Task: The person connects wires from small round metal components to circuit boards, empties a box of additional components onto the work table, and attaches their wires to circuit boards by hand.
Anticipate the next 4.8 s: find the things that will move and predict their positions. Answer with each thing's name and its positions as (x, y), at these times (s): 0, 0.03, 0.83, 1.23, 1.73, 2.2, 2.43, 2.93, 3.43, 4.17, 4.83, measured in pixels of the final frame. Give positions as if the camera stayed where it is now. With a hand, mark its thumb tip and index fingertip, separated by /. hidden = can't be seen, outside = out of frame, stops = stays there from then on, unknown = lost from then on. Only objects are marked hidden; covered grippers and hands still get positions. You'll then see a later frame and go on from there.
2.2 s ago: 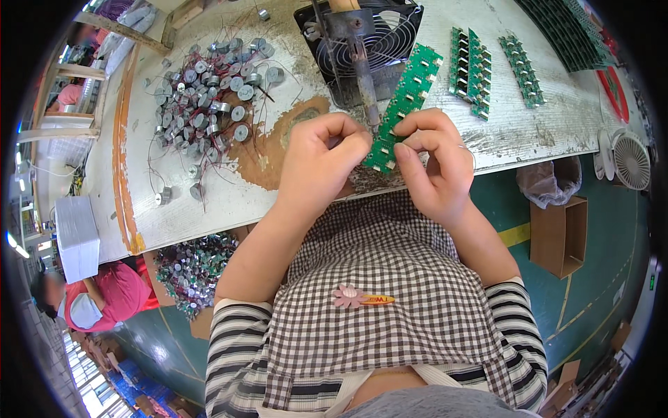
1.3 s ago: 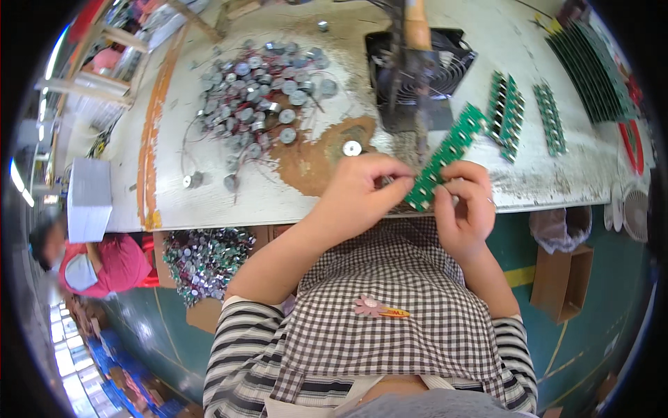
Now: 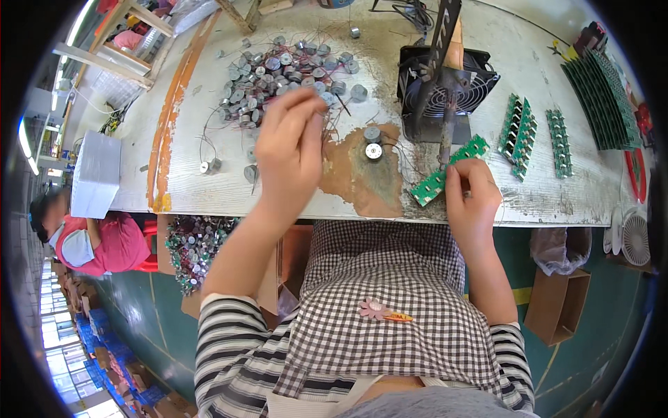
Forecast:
small round metal motor with wires: hidden hidden hidden hidden hidden hidden hidden (397, 183) (378, 169) stops
left hand: (323, 113)/(325, 105) (332, 125)/(334, 116) (415, 187)/(415, 180) (427, 178)/(423, 175) (426, 169)/(420, 177) (421, 178)/(416, 181) (425, 186)/(420, 184) (426, 184)/(421, 184) (352, 94)/(344, 86) (355, 116)/(355, 109) (370, 151)/(369, 137)
right hand: (451, 170)/(457, 175) (452, 169)/(457, 175) (441, 191)/(451, 193) (451, 194)/(464, 195) (451, 181)/(460, 183) (451, 196)/(460, 195) (450, 191)/(458, 192) (445, 190)/(454, 190) (466, 180)/(469, 182) (462, 181)/(465, 185) (455, 187)/(461, 186)

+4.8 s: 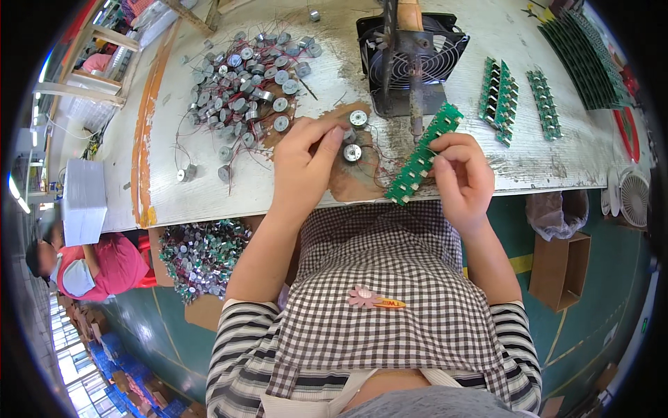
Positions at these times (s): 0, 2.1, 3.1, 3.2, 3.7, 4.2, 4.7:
green circuit board strip: (424, 154) (423, 157) (421, 160) (422, 156) (425, 165) (417, 170) (414, 167)
small round metal motor with wires: hidden (377, 166) (377, 161) (378, 162) (383, 165) (336, 173) hidden
left hand: (339, 133)/(338, 118) (405, 161)/(398, 163) (406, 160)/(399, 162) (408, 157)/(401, 157) (409, 168)/(403, 166) (276, 31)/(277, 38) (370, 155)/(379, 160)
right hand: (436, 159)/(442, 158) (429, 171)/(436, 170) (429, 165)/(437, 163) (427, 163)/(435, 160) (436, 158)/(445, 158) (446, 152)/(450, 156) (444, 161)/(448, 159)

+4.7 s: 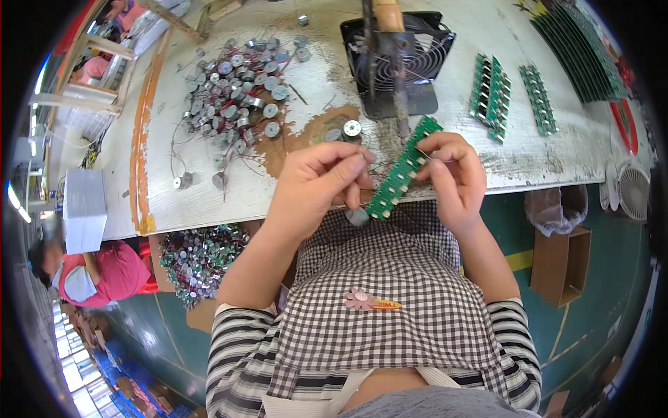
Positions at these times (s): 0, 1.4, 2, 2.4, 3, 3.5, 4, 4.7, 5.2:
green circuit board strip: (404, 168) (406, 172) (403, 174) (403, 176) (402, 176) (400, 176) (396, 176) (393, 184) (394, 182)
small round metal motor with wires: (357, 216) hidden hidden hidden (348, 167) (348, 167) hidden hidden hidden
left hand: (358, 158)/(368, 163) (392, 162)/(388, 164) (393, 163)/(386, 167) (392, 165)/(387, 168) (280, 65)/(274, 66) (239, 44)/(237, 45) (354, 159)/(356, 156) (383, 161)/(379, 160) (390, 163)/(384, 162)
right hand: (434, 161)/(438, 159) (420, 174)/(427, 170) (413, 168)/(420, 167) (415, 172)/(423, 168) (441, 144)/(442, 148) (437, 146)/(440, 151) (421, 158)/(424, 157) (420, 172)/(430, 172) (420, 169)/(428, 169)

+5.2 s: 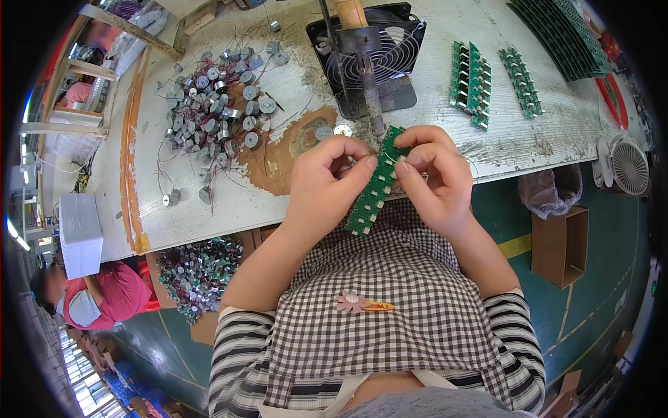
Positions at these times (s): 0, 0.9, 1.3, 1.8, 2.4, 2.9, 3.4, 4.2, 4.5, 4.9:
green circuit board strip: (377, 181) (378, 182) (377, 181) (383, 184) (384, 184) (367, 190) (369, 191) (369, 194) stops
left hand: (370, 162)/(365, 161) (373, 158)/(368, 159) (371, 153)/(365, 152) (259, 120)/(259, 100) (229, 108)/(227, 106) (354, 169)/(352, 171) (369, 158)/(364, 160) (370, 154)/(364, 158) (369, 148)/(362, 153) (375, 154)/(367, 154)
right hand: (402, 166)/(410, 165) (404, 168)/(411, 166) (396, 161)/(401, 158) (411, 158)/(417, 159) (411, 156)/(417, 157) (391, 173)/(397, 169) (395, 171)/(401, 167) (394, 169)/(402, 166) (393, 163)/(400, 159) (393, 168)/(405, 163)

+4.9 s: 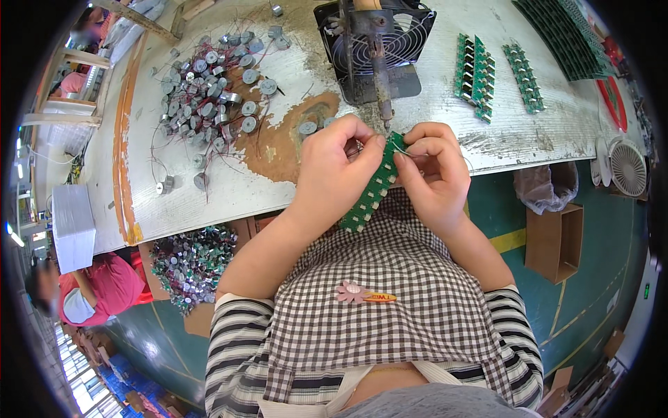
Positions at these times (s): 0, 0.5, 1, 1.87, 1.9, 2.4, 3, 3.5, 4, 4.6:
green circuit board strip: (376, 183) (371, 184) (372, 183) (372, 182) (371, 181) (373, 186) (380, 180) (316, 181) (267, 194) (265, 191)
left hand: (379, 141)/(370, 140) (333, 138)/(328, 124) (377, 149)/(374, 149) (372, 145)/(370, 146) (372, 144)/(370, 144) (374, 149)/(371, 150) (340, 221)/(358, 213) (282, 164)/(294, 165) (240, 177)/(269, 165) (252, 161)/(266, 153)
right hand: (397, 156)/(410, 150) (395, 156)/(406, 151) (394, 155)/(406, 150) (394, 153)/(406, 147) (394, 152)/(406, 147) (396, 157)/(408, 153) (402, 150)/(414, 144) (328, 186)/(328, 171) (261, 197)/(268, 194) (261, 205)/(267, 201)

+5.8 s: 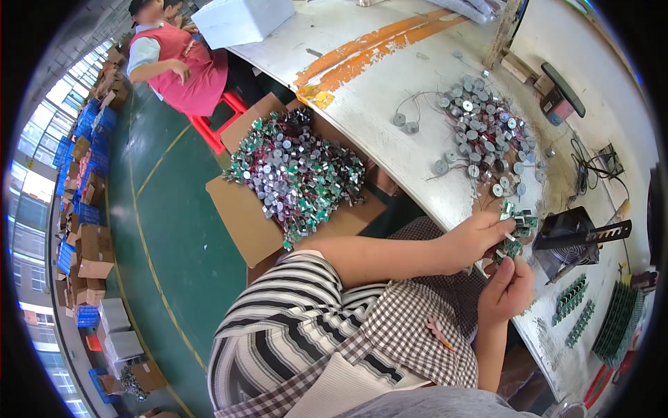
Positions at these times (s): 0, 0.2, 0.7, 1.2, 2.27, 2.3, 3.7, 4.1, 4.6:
green circuit board strip: (512, 230) (509, 240) (317, 140) hidden hidden hidden hidden hidden hidden
green circuit board strip: (571, 299) (571, 299) (571, 299) (571, 299) (575, 324) (574, 325) (546, 294) (540, 289) (549, 285)
left hand: (510, 225)/(512, 241) (506, 229)/(506, 250) (294, 127)/(315, 141) (394, 194)/(395, 189) (516, 316)/(506, 323) (519, 318)/(509, 327) (526, 167)/(530, 164) (549, 149)/(560, 121) (520, 270)/(515, 271)
right hand: (508, 260)/(507, 258) (507, 263)/(505, 257) (476, 259)/(480, 254) (469, 279)/(475, 274) (560, 336)/(563, 339) (561, 339)/(563, 342) (535, 308)/(534, 311) (534, 299)/(532, 302) (526, 301)/(529, 304)

